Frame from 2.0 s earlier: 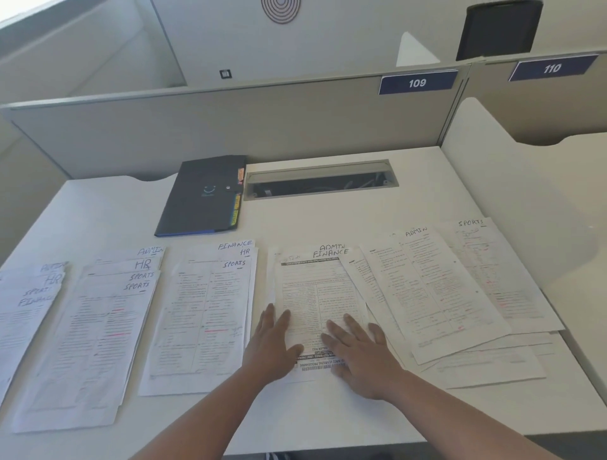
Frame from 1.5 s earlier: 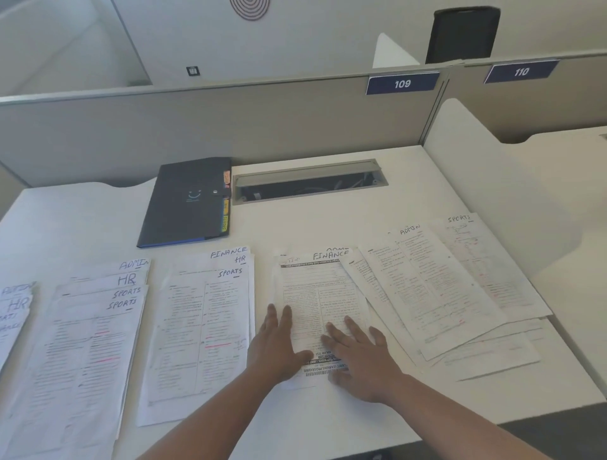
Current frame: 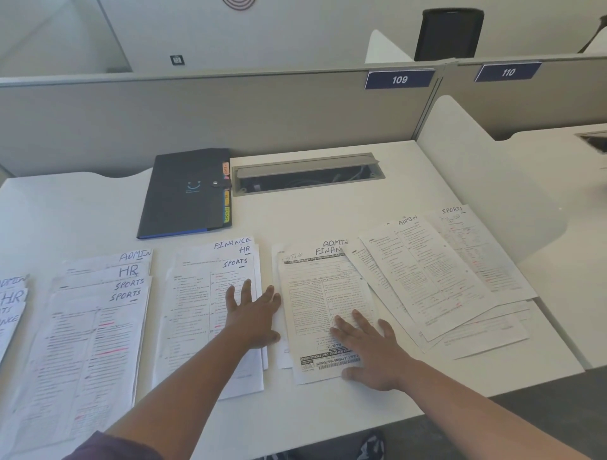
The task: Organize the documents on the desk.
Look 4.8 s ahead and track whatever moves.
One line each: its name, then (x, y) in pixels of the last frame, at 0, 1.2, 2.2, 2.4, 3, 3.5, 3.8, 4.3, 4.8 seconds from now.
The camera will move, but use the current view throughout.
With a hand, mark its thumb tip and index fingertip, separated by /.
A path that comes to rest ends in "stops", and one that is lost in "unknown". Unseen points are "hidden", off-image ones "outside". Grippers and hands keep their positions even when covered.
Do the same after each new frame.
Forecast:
FINANCE sheet with black bands: (325, 311) (322, 308) (321, 299) (321, 300) (319, 301) (315, 301) (303, 245) stops
left hand: (278, 331)/(276, 289) (282, 332)/(278, 284) (280, 332)/(277, 283) (280, 332)/(275, 283) (280, 333)/(271, 280) (275, 318)/(273, 285) (315, 310)/(312, 285) (403, 293)/(385, 288) (404, 293)/(395, 288)
right hand: (343, 371)/(332, 326) (334, 362)/(327, 321) (335, 352)/(326, 312) (336, 353)/(325, 312) (334, 352)/(323, 313) (332, 347)/(324, 306) (376, 318)/(373, 291) (460, 282)/(469, 261) (470, 278)/(471, 275)

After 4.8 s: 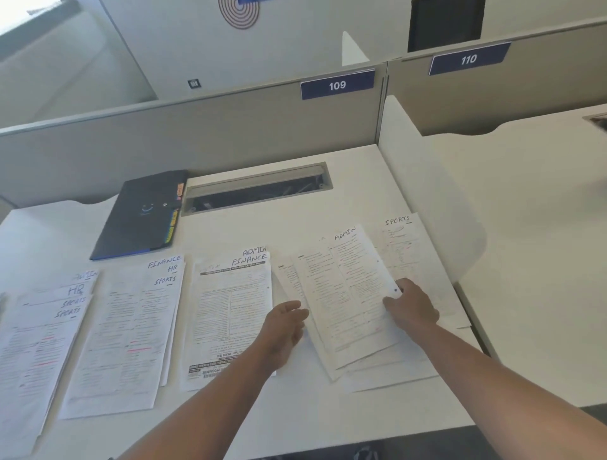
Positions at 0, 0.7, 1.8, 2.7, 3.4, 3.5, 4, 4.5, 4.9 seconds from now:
sheet labelled HR: (302, 302) (238, 336) (232, 275) stops
sheet labelled ADMIN: (349, 294) (326, 269) (238, 348) (231, 345) stops
sheet labelled FINANCE: (394, 375) (394, 375) (394, 375) (394, 375) (364, 328) (366, 328) (356, 322) (347, 328) (327, 299)
sheet labelled ADMIN: hidden hidden hidden hidden (397, 355) (397, 355) (397, 355) (391, 360) (419, 322)
sheet labelled HR: hidden hidden (359, 295) (359, 295) (359, 295) (359, 295) (359, 295) (372, 301) (396, 275)
SPORTS sheet with tables: (417, 266) (417, 266) (417, 266) (417, 266) (395, 278) (394, 278) (381, 279) (374, 282) (397, 242)
left hand: (306, 316)/(304, 309) (194, 333)/(192, 328) (191, 322)/(190, 323) (236, 320)/(230, 304) (331, 321)/(324, 319) (335, 321)/(330, 323) (313, 314)/(315, 320) (309, 325)/(314, 322) (284, 312)/(295, 299)
right hand: (391, 299)/(393, 296) (371, 282)/(374, 293) (277, 354)/(286, 354) (325, 329)/(321, 330) (415, 304)/(439, 292) (413, 306)/(437, 291) (394, 309)/(425, 277) (417, 295)/(414, 296) (444, 263)/(437, 265)

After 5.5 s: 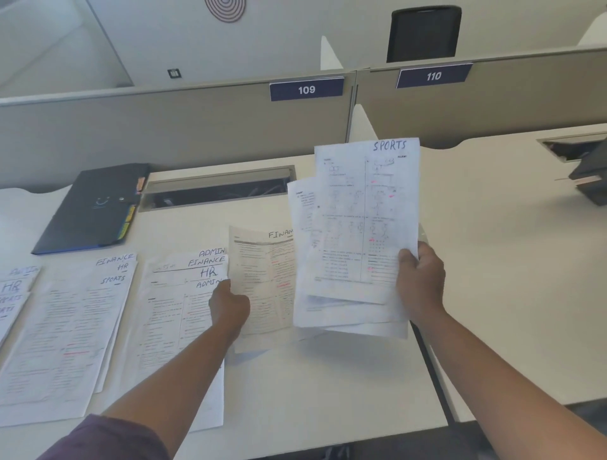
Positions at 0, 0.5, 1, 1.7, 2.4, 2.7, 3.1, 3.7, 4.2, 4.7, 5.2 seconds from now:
sheet labelled FINANCE: (273, 289) (296, 234) stops
sheet labelled ADMIN: (351, 321) (337, 366) (307, 330) (283, 311) (294, 244) stops
sheet labelled HR: (327, 266) (319, 318) (307, 320) (304, 316) stops
SPORTS sheet with tables: (364, 221) (344, 278) (328, 290) (342, 304) (327, 336) (322, 324) (250, 333) (79, 383) (94, 349) (94, 347) (81, 341)
SPORTS sheet with red marks: (62, 349) (62, 349) (62, 349) (62, 349) (62, 349) (62, 349) (62, 349) (62, 349) (57, 354) (54, 352) outside
left hand: (239, 301)/(243, 288) (270, 296)/(257, 279) (274, 308)/(274, 304) (260, 301)/(256, 291) (265, 297)/(249, 280) (263, 309)/(252, 294) (203, 329)/(209, 326) (36, 385)/(48, 380) (19, 404)/outside outside outside
right hand: (407, 252)/(399, 250) (384, 299)/(373, 297) (357, 307)/(353, 301) (369, 323)/(362, 315) (353, 318)/(350, 322) (354, 309)/(345, 310) (289, 315)/(282, 315) (144, 354)/(138, 354) (148, 334)/(142, 331) (148, 332)/(145, 327) (134, 331)/(129, 325)

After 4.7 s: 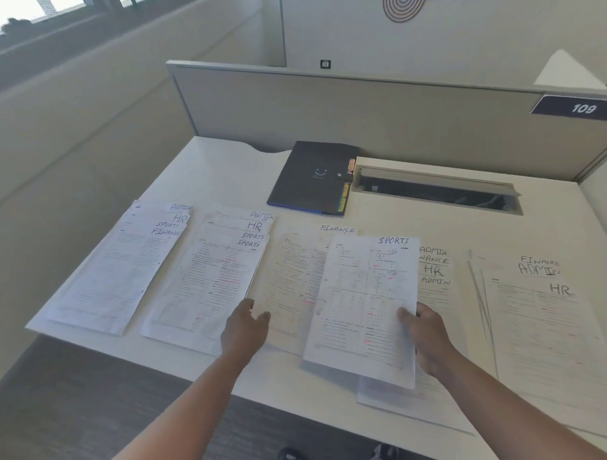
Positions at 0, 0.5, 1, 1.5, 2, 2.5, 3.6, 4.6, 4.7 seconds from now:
SPORTS sheet with tables: (365, 308) (363, 299) (357, 276) (268, 294) (189, 234) (177, 251) (209, 288) stops
SPORTS sheet with red marks: (289, 294) (249, 242) (312, 301) (269, 302) (206, 246) (203, 259) (215, 292) (212, 288) (212, 288)
SPORTS sheet with pen notes: (239, 233) (239, 233) (239, 233) hidden hidden hidden (250, 234) (244, 221) (247, 222)
left hand: (266, 312)/(256, 306) (201, 286)/(205, 280) (254, 322)/(254, 324) (231, 298)/(234, 294) (143, 266)/(148, 253) (150, 267)/(155, 261) (174, 289)/(182, 288) stops
right hand: (401, 311)/(395, 305) (397, 306)/(390, 299) (352, 302)/(347, 298) (310, 268)/(292, 276) (232, 258)/(219, 250) (214, 262)/(204, 256) (258, 236)/(256, 240) (250, 247)/(247, 248) (255, 250)/(251, 257)

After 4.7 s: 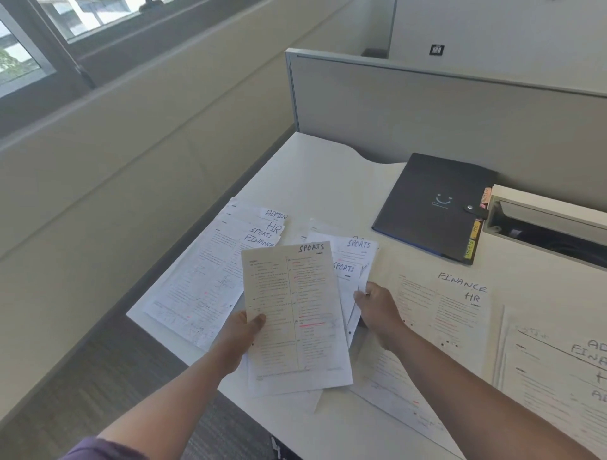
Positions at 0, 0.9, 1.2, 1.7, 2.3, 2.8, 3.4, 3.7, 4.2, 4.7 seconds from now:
SPORTS sheet with tables: (296, 319) (276, 285) (262, 285) (255, 269) (272, 281) (276, 290) (267, 329) (268, 330) (217, 282) (221, 282)
SPORTS sheet with red marks: (295, 311) (275, 283) (262, 283) (251, 249) (273, 216) (264, 216) (258, 252) (258, 254) (190, 203) (223, 184)
SPORTS sheet with pen notes: (347, 248) (389, 225) (345, 264) (311, 297) (300, 313) (291, 317) (274, 348) (276, 350) (228, 298) (220, 292)
SPORTS sheet with red lines: (347, 292) (347, 292) (347, 292) (347, 292) (347, 292) (347, 292) (332, 303) (329, 301) (349, 272) (308, 287)
left hand: (264, 317)/(271, 317) (243, 283)/(248, 279) (255, 284)/(259, 277) (277, 305)/(277, 290) (253, 309)/(257, 283) (254, 299)/(254, 290) (238, 331)/(241, 322) (240, 334)/(242, 324) (190, 291)/(190, 283) (218, 283)/(223, 272)
right hand: (358, 292)/(352, 299) (444, 195)/(442, 216) (393, 236)/(389, 252) (358, 283)/(347, 280) (339, 298)/(332, 284) (322, 299)/(317, 289) (341, 307)/(352, 307) (340, 308)/(344, 308) (397, 242)/(391, 242) (355, 243)/(351, 250)

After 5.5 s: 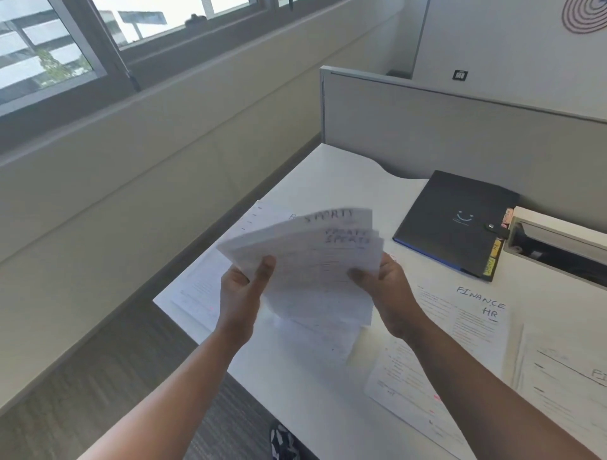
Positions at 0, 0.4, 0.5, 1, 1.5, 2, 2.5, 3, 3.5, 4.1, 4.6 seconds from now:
SPORTS sheet with tables: (305, 266) (319, 279) (321, 283) (321, 283) (311, 274) (262, 270) (236, 259) (236, 262) (233, 256) (234, 260) (234, 262)
SPORTS sheet with red lines: (313, 280) (319, 282) (321, 285) (322, 284) (312, 273) (262, 264) (232, 255) (234, 258) (229, 251) (228, 255) (228, 256)
SPORTS sheet with graphs: (284, 235) (284, 235) (284, 235) (284, 235) (284, 235) (284, 235) (284, 235) (286, 231) (281, 215) (290, 240) (294, 247)
left hand: (280, 267)/(276, 262) (275, 296)/(282, 282) (280, 308)/(286, 298) (288, 317)/(293, 310) (285, 294)/(289, 287) (237, 268)/(240, 267) (216, 254)/(222, 251) stops
right hand: (351, 275)/(346, 261) (359, 293)/(345, 281) (358, 302)/(346, 291) (362, 312)/(350, 306) (344, 286)/(336, 283) (286, 277)/(280, 273) (293, 253)/(292, 249) (292, 236)/(290, 240) (289, 221)/(287, 221) (285, 253)/(293, 260) (315, 252)/(311, 262)

